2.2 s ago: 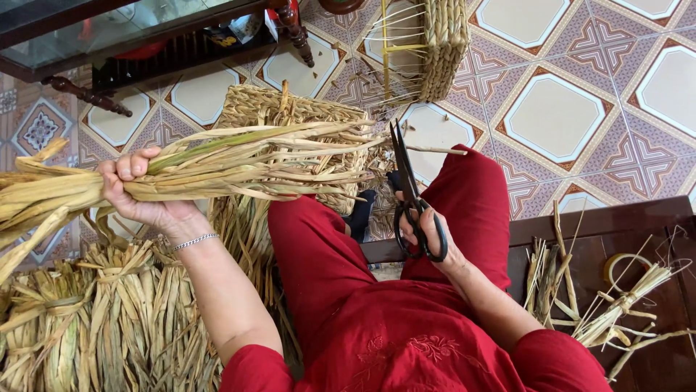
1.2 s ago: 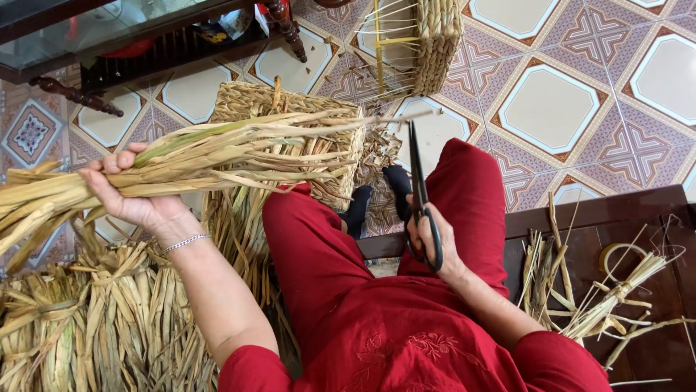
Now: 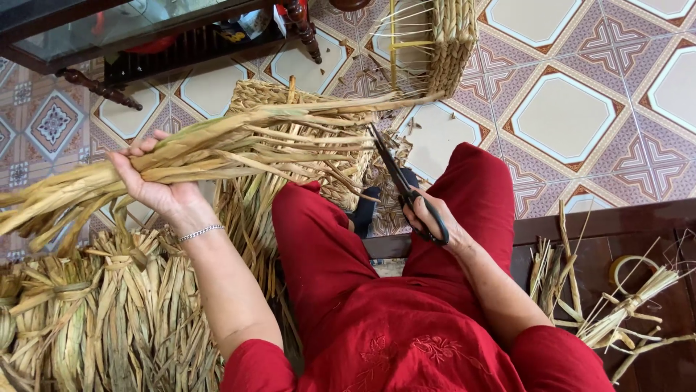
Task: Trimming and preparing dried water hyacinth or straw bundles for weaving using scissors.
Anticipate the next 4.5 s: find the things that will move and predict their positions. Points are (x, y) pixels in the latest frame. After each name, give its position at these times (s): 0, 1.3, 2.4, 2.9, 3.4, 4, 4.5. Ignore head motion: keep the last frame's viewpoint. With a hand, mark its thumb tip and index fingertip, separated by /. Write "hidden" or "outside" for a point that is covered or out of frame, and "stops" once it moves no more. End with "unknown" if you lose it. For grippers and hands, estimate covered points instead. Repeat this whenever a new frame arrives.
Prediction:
black scissors: (405, 189) (392, 174) (396, 174) (382, 155) (410, 163) (385, 176) (389, 186)
thick bundle of dried hyacinth stalks: (179, 158) (187, 151) (185, 135) (183, 128) (160, 111) (167, 87) (203, 62)
left hand: (108, 154)/(129, 157) (116, 151)/(136, 156) (112, 131)/(129, 134) (105, 122)/(123, 126) (101, 105)/(119, 100) (162, 57)/(177, 48) (199, 34)/(202, 26)
right hand: (418, 197)/(397, 184) (400, 166)/(379, 176) (394, 182)/(394, 183) (380, 172)/(385, 138) (400, 180)/(412, 167) (384, 206)/(396, 164) (390, 205)/(395, 180)

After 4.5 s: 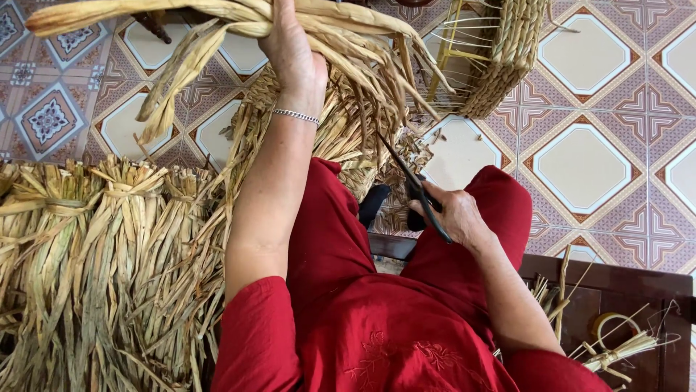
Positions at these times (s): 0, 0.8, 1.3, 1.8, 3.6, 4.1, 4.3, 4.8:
black scissors: (416, 187) (389, 161) (420, 193) (407, 173) (430, 180) (518, 169) (581, 184) (612, 173)
thick bundle of dried hyacinth stalks: (277, 16) (301, 13) (327, 19) (350, 24) (284, 9) (325, 66) (347, 96) (357, 221)
right hand: (414, 205)/(424, 183) (385, 174)/(398, 159) (413, 215)/(431, 189) (408, 190)/(419, 175) (423, 191)/(438, 189) (518, 176)/(498, 177) (588, 191)/(565, 177) (627, 177)/(589, 160)

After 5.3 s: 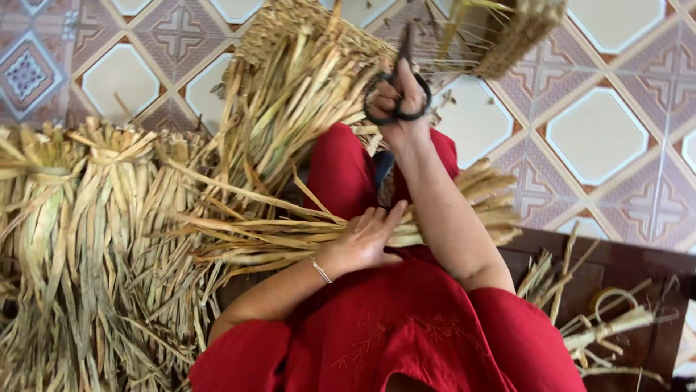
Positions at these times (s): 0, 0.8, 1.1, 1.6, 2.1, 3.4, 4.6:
black scissors: (400, 74) (400, 88) (384, 83) (367, 97) (377, 102) (363, 108) (378, 109)
small bunch of dried hyacinth stalks: hidden hidden hidden (252, 114) (274, 112) (309, 89) (293, 96)
left hand: (400, 259)/(399, 201) (283, 179)/(274, 196) (237, 130)/(225, 122) (262, 113)/(258, 111) (281, 111)/(276, 112) (340, 62)/(341, 59) (305, 84)/(297, 85)
right hand: (406, 66)/(390, 77) (393, 86)/(387, 88) (373, 88)/(373, 88) (357, 107)/(356, 99) (366, 106)/(365, 104) (362, 119)/(357, 104) (372, 114)/(370, 127)

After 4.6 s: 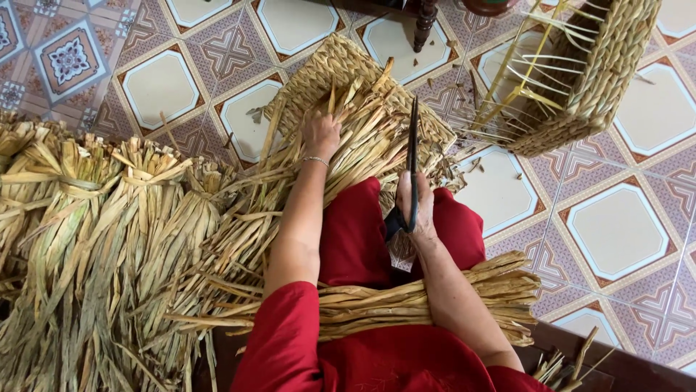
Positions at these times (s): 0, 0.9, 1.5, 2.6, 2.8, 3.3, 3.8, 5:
black scissors: (412, 169) (398, 175) (407, 175) (456, 161) (449, 161) (411, 166) (404, 166) (414, 173)
small bunch of dried hyacinth stalks: (324, 131) (350, 156) (299, 123) (355, 192) (369, 172) (364, 145) (363, 146) (276, 140)
left hand: (339, 122)/(330, 121) (380, 147)/(378, 143) (311, 106)/(306, 113) (367, 198)/(356, 192) (398, 172)/(386, 175) (384, 137)/(382, 142) (385, 140)/(383, 141) (287, 139)/(280, 137)
right hand: (406, 173)/(401, 184) (394, 177)/(394, 181) (410, 171)/(393, 181) (426, 165)/(437, 161) (415, 169)/(425, 167) (417, 169)/(400, 163) (403, 172)/(395, 167) (419, 170)/(396, 179)

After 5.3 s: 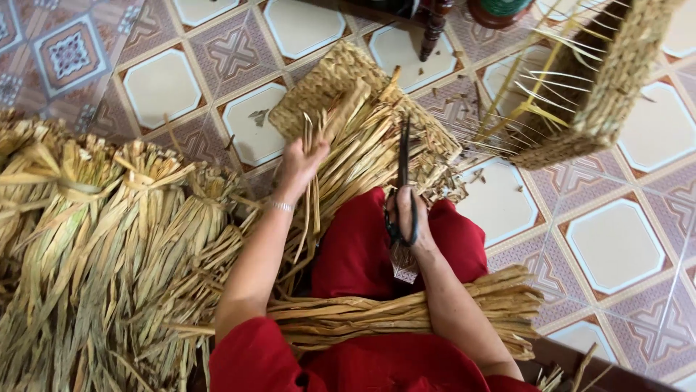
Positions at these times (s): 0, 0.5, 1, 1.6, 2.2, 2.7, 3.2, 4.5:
black scissors: (403, 183) (411, 182) (406, 187) (402, 186) (400, 185) (418, 187) (412, 187) (404, 185)
small bunch of dried hyacinth stalks: (313, 152) (346, 182) (350, 177) (362, 164) (361, 161) (321, 151) (321, 140) (358, 156)
left hand: (326, 144)/(323, 148) (372, 180)/(365, 179) (375, 169)/(369, 170) (389, 158)/(380, 161) (381, 154)/(378, 156) (343, 130)/(337, 132) (331, 145)/(328, 148) (381, 150)/(375, 158)
right hand: (405, 186)/(392, 190) (411, 188)/(401, 181) (400, 193)/(401, 185) (396, 193)/(399, 187) (396, 192)/(393, 195) (418, 184)/(400, 192) (412, 183)/(397, 193) (394, 193)/(406, 178)

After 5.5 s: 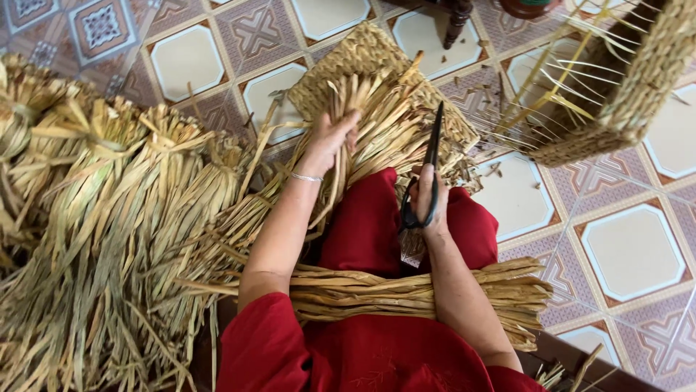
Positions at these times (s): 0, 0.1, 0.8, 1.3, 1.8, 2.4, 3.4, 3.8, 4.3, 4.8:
black scissors: (430, 169) (429, 169) (425, 168) (421, 169) (395, 174) (395, 173) (430, 165) (418, 164) (411, 162) (436, 163)
small bunch of dried hyacinth stalks: (340, 131) (315, 128) (271, 128) (292, 130) (336, 142) (343, 142) (348, 128) (357, 122) (364, 135) (367, 119)
left hand: (362, 116)/(359, 120) (337, 108)/(329, 109) (280, 122)/(270, 127) (310, 120)/(305, 120) (355, 135)/(346, 139) (364, 141)/(353, 140) (359, 135)/(349, 130) (378, 125)/(359, 123) (389, 137)/(378, 139) (375, 130)/(366, 125)
right hand: (430, 166)/(415, 172) (429, 166)/(412, 173) (424, 167)/(409, 174) (419, 168)/(408, 177) (396, 180)/(396, 168) (390, 180)/(397, 167) (433, 159)/(413, 169) (419, 161)/(408, 169) (408, 166)/(404, 163) (441, 156)/(417, 163)

